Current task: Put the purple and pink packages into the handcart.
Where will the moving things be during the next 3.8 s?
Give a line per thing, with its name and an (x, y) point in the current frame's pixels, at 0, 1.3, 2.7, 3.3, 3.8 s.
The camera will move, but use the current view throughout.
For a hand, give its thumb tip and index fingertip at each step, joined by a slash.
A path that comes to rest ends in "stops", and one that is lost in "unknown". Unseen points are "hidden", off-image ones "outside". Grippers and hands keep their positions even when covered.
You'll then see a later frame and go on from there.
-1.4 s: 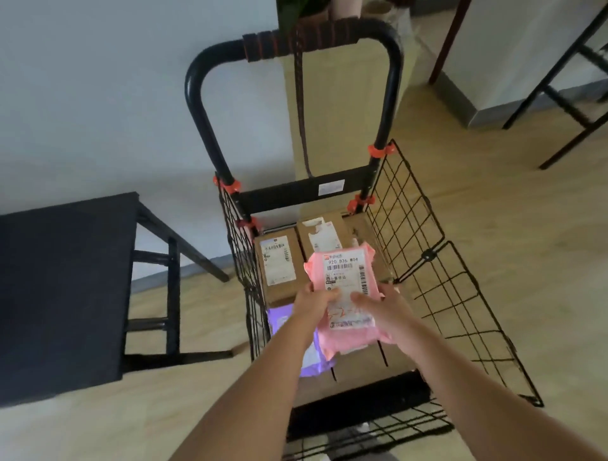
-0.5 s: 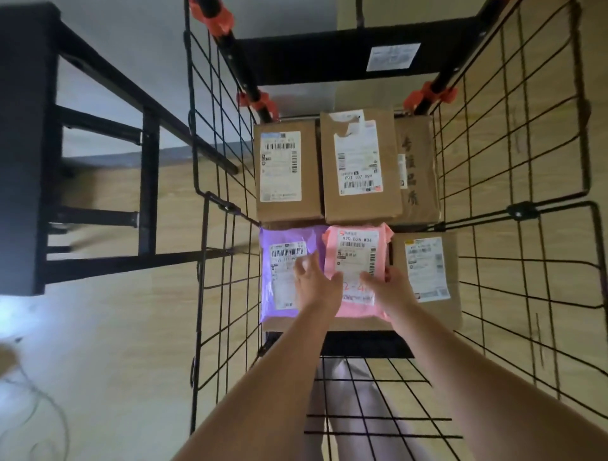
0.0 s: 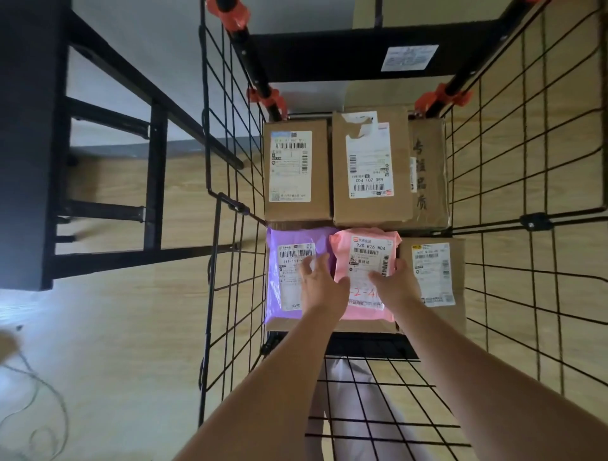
pink package with white label: (367, 272) (376, 256) stops
left hand: (344, 279)/(326, 253) (33, 362)/(63, 330) outside outside outside
right hand: (373, 272)/(382, 267) (112, 336)/(112, 346) outside outside outside

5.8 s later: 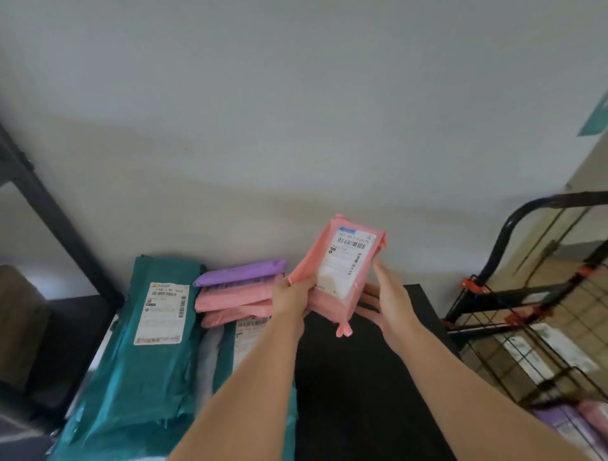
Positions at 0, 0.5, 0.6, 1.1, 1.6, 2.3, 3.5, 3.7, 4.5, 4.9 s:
pink package with blue-marked label: (341, 268) (522, 365) (564, 396) outside outside outside outside outside outside outside
left hand: (315, 280)/(310, 275) (465, 374)/(469, 354) (518, 390)/(512, 369) outside outside outside outside outside outside outside
right hand: (370, 262)/(362, 267) (533, 396)/(532, 366) (585, 433)/(581, 400) outside outside outside outside outside outside outside

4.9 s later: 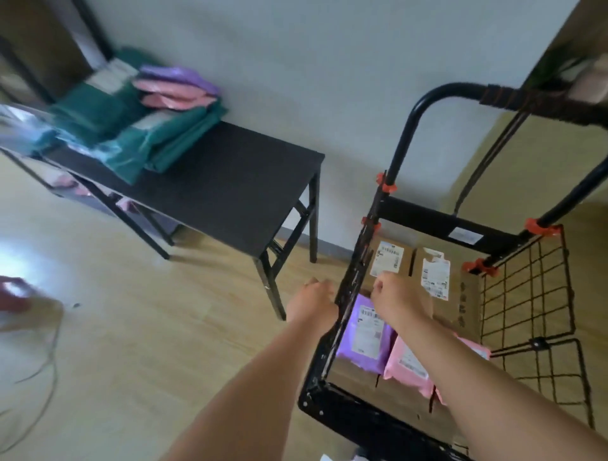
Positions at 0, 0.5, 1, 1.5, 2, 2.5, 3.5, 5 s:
purple package with white label: (179, 76) (179, 76) (179, 76) (179, 76) (179, 76) (179, 76) (181, 79) (165, 122)
left hand: (325, 300)/(334, 287) (174, 311)/(187, 292) (76, 279)/(89, 259) (69, 209)/(81, 199) (76, 146)/(84, 143) (114, 88)/(120, 86) (159, 77)/(164, 65) (134, 127)/(146, 126)
right hand: (381, 288)/(377, 293) (215, 297)/(218, 302) (117, 254)/(126, 258) (122, 190)/(125, 195) (132, 132)/(135, 142) (145, 81)/(147, 88) (187, 75)/(189, 73) (165, 116)/(182, 127)

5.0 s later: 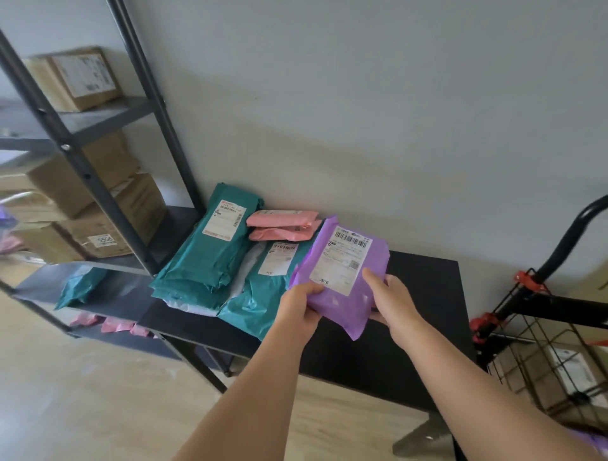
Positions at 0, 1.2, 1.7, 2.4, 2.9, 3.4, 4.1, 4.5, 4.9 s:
purple package with white label: (342, 274) outside outside outside outside outside stops
left hand: (328, 293)/(324, 284) outside outside outside outside outside/(581, 445) outside outside outside
right hand: (361, 272)/(366, 278) outside outside outside outside outside outside outside outside

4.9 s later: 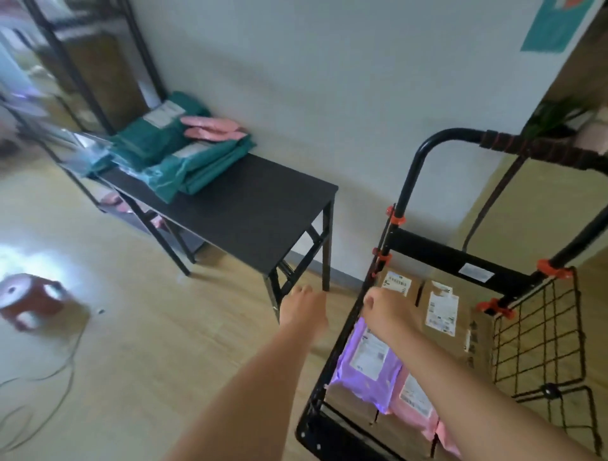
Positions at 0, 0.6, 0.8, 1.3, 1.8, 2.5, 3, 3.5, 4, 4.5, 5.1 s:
pink package with yellow-marked label: (211, 124) (211, 124) (211, 124) (211, 124) (211, 124) (208, 121) (205, 118) (210, 106) (229, 123) (253, 204) (319, 297)
left hand: (318, 311)/(321, 294) (175, 293)/(186, 278) (142, 287)/(153, 273) (113, 250)/(124, 242) (143, 176)/(151, 178) (192, 128)/(196, 132) (206, 120)/(208, 132) (218, 112)/(220, 122) (230, 135)/(229, 134) (247, 208)/(248, 204) (311, 297)/(311, 287)
right hand: (370, 304)/(366, 309) (226, 277)/(224, 282) (180, 276)/(183, 277) (155, 236)/(154, 238) (184, 165)/(181, 168) (214, 134)/(222, 122) (218, 124)/(220, 119) (214, 119)/(216, 119) (239, 138)/(244, 139) (252, 224)/(278, 227) (318, 326)/(336, 332)

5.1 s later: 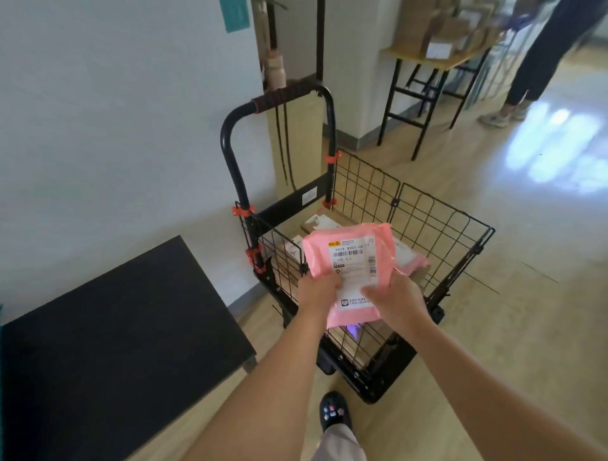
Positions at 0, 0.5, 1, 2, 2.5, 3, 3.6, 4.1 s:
pink package with yellow-marked label: (351, 272) (381, 213) (388, 233) (377, 257) (384, 242) (397, 245) hidden hidden
left hand: (338, 286)/(334, 279) (372, 225)/(370, 222) (367, 246)/(367, 249) (367, 267)/(357, 270) (367, 255)/(367, 251) (334, 255)/(333, 256) (249, 399)/(242, 391) outside
right hand: (365, 290)/(371, 280) (399, 227)/(396, 222) (407, 232)/(403, 231) (387, 258)/(384, 256) (379, 241)/(373, 237) (341, 231)/(343, 237) (264, 334)/(265, 345) outside

